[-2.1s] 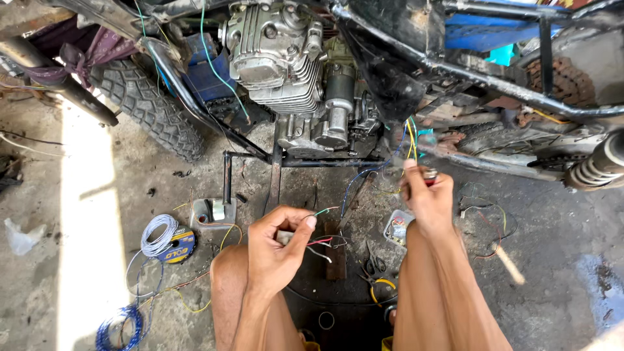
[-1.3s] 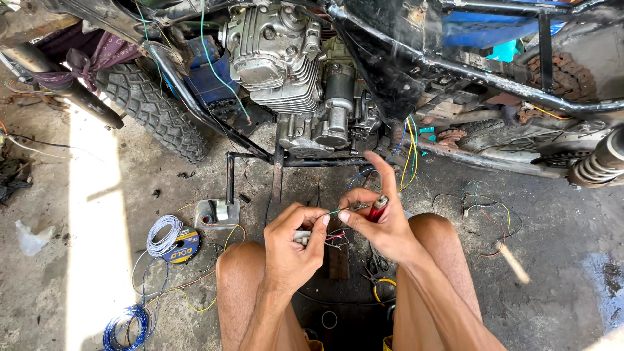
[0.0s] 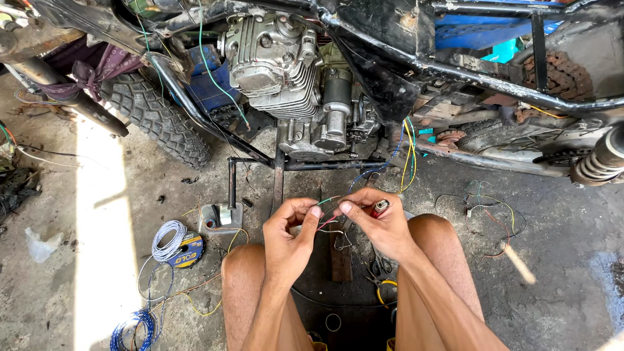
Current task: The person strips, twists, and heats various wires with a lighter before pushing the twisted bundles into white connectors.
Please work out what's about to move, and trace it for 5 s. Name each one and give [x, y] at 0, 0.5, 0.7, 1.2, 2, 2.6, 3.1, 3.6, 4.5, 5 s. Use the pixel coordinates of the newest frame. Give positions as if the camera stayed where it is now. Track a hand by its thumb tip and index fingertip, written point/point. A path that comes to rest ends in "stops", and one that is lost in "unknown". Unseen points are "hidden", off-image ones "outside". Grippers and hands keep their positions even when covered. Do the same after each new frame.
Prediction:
red lighter: [379, 208] [362, 216] [358, 220] [355, 222] [354, 223] [355, 223] [356, 222] [359, 221] [410, 184] [367, 217]
white connector with short wires: [297, 229] [297, 230] [298, 229] [299, 232] [298, 232] [298, 233] [298, 233] [297, 232] [278, 236] [283, 232]
left hand: [315, 209]/[317, 205] [319, 213]/[309, 192] [323, 215]/[312, 194] [324, 216]/[314, 195] [325, 216]/[315, 196] [325, 215]/[315, 195] [324, 215]/[314, 194] [323, 215]/[312, 195] [304, 217]/[287, 194] [302, 210]/[290, 184]
right hand: [339, 206]/[338, 203] [363, 195]/[337, 198] [360, 210]/[338, 198] [357, 211]/[342, 191] [357, 212]/[342, 192] [356, 212]/[341, 191] [356, 211]/[341, 192] [361, 208]/[344, 192] [389, 177]/[384, 196] [333, 211]/[331, 187]

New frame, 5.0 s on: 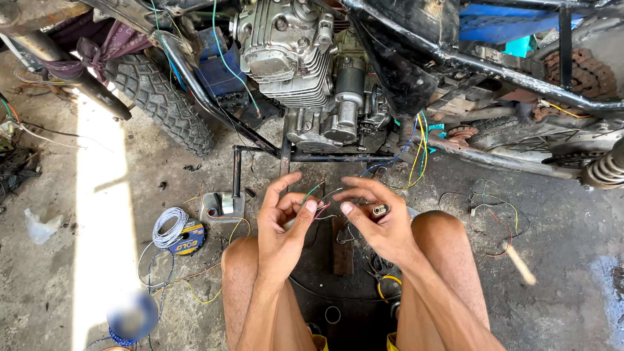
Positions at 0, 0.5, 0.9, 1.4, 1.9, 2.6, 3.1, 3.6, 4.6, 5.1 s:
red lighter: [378, 212] [384, 215] [391, 211] [373, 208] [373, 217] [352, 243] [359, 243] [367, 228] [368, 230] [367, 233]
white connector with short wires: [292, 223] [301, 214] [308, 212] [315, 211] [340, 222] [330, 212] [337, 211] [341, 206] [338, 211] [336, 214]
left hand: [312, 202]/[300, 175] [311, 198]/[301, 181] [317, 201]/[302, 181] [319, 201]/[302, 180] [329, 204]/[321, 178] [318, 201]/[324, 210] [330, 207]/[330, 208] [331, 210]/[328, 199] [300, 197]/[312, 197] [333, 211]/[334, 209]
right hand: [344, 205]/[342, 179] [340, 209]/[367, 174] [349, 201]/[353, 192] [339, 204]/[334, 188] [343, 203]/[344, 201] [336, 213]/[330, 217] [345, 219]/[341, 209] [346, 205]/[346, 202] [344, 208]/[341, 207] [342, 213]/[338, 209]

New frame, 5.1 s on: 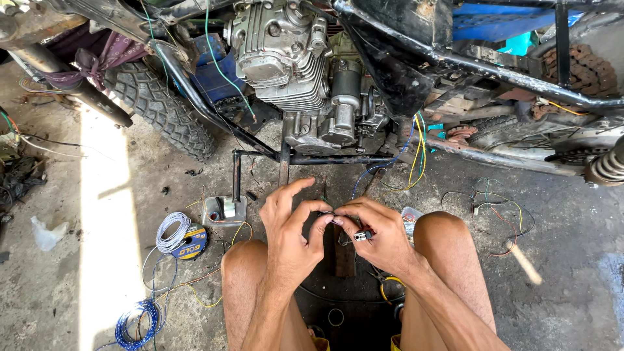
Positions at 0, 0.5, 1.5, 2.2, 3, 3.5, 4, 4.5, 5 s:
red lighter: [363, 235] [352, 246] [343, 255] [356, 255] stops
white connector with short wires: [332, 216] [335, 215] [290, 244] [342, 215] [336, 197] [362, 221] [392, 227] [406, 241] [417, 245]
left hand: [329, 214]/[330, 211] [301, 205]/[304, 206] [256, 244]/[257, 240] [307, 231]/[307, 234] [330, 218]/[324, 207] [361, 239]/[353, 218] [386, 245]/[377, 214] [393, 263]/[388, 235] [391, 262]/[391, 238]
right hand: [338, 215]/[334, 211] [369, 195]/[361, 184] [345, 265]/[347, 252] [343, 228]/[338, 223] [340, 206]/[337, 213] [358, 232]/[367, 239] [390, 234]/[376, 229] [408, 253]/[397, 240] [419, 258]/[411, 252]

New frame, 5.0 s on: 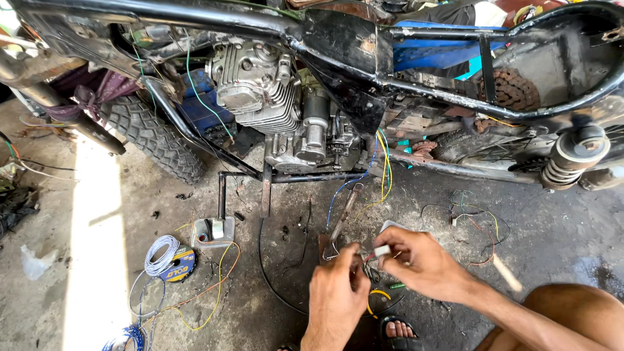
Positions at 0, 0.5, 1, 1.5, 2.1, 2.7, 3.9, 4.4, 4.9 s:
white connector with short wires: [381, 252] [383, 255] [387, 258] [419, 229] [428, 213] [398, 192] [422, 203] [417, 227] [415, 238]
long yellow and green wire bundle: [385, 168] [385, 168] [385, 168] [382, 166] [373, 185] [375, 188] [402, 190] [394, 199] [389, 207]
long blue wire: [341, 188] [341, 188] [341, 188] [341, 188] hidden hidden [348, 164] [342, 190] [352, 190]
left hand: [360, 270]/[359, 247] [357, 254]/[357, 253] [365, 250]/[366, 248] [385, 156]/[383, 155] [377, 171]/[377, 166] [377, 179]/[373, 172] [336, 163]/[331, 168] [341, 220]/[334, 212] [386, 262]/[393, 262]
right hand: [383, 263]/[375, 258] [384, 256]/[373, 249] [383, 263]/[379, 265] [420, 236]/[412, 229] [418, 217]/[411, 214] [376, 191]/[378, 191] [404, 206]/[401, 210] [398, 235]/[397, 235] [391, 243]/[392, 239]

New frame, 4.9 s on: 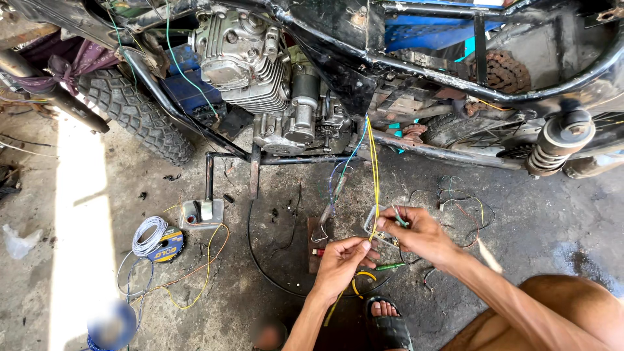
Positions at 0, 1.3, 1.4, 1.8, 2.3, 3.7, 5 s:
white connector with short wires: [400, 221] [400, 202] [398, 205] [410, 203] [395, 202] [379, 224] [381, 228]
long yellow and green wire bundle: [375, 190] [376, 194] [376, 193] [388, 192] [373, 195] [339, 187] [340, 195]
left hand: [370, 244]/[377, 244] [388, 258]/[387, 257] [387, 260]/[388, 261] [339, 268]/[338, 273] [299, 245]/[292, 239] [341, 230]/[347, 223] [355, 240]/[357, 233]
right hand: [376, 225]/[377, 222] [374, 200]/[378, 201] [373, 206]/[375, 208] [389, 204]/[392, 205] [373, 203]/[380, 182] [377, 229]/[374, 239] [372, 240]/[371, 237]

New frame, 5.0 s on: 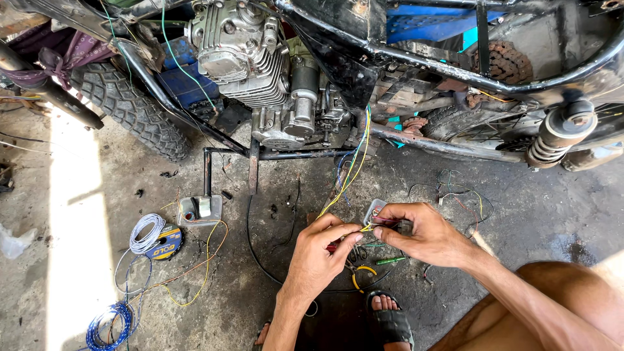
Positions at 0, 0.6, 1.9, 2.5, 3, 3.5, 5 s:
white connector with short wires: [384, 222] [384, 223] [388, 179] [359, 180] [384, 221] [411, 251] [437, 314]
long yellow and green wire bundle: [344, 188] [346, 185] [368, 194] [364, 178] [380, 186] [390, 193] [383, 203]
left hand: [359, 234]/[361, 227] [358, 235]/[359, 228] [389, 281]/[392, 278] [407, 290]/[408, 263] [357, 205]/[360, 199] [402, 233]/[405, 230] [400, 270]/[410, 266]
right hand: [375, 234]/[374, 231] [376, 233]/[374, 232] [364, 179]/[380, 164] [360, 169]/[353, 172] [379, 208]/[369, 218] [393, 243]/[389, 256] [428, 301]/[425, 295]

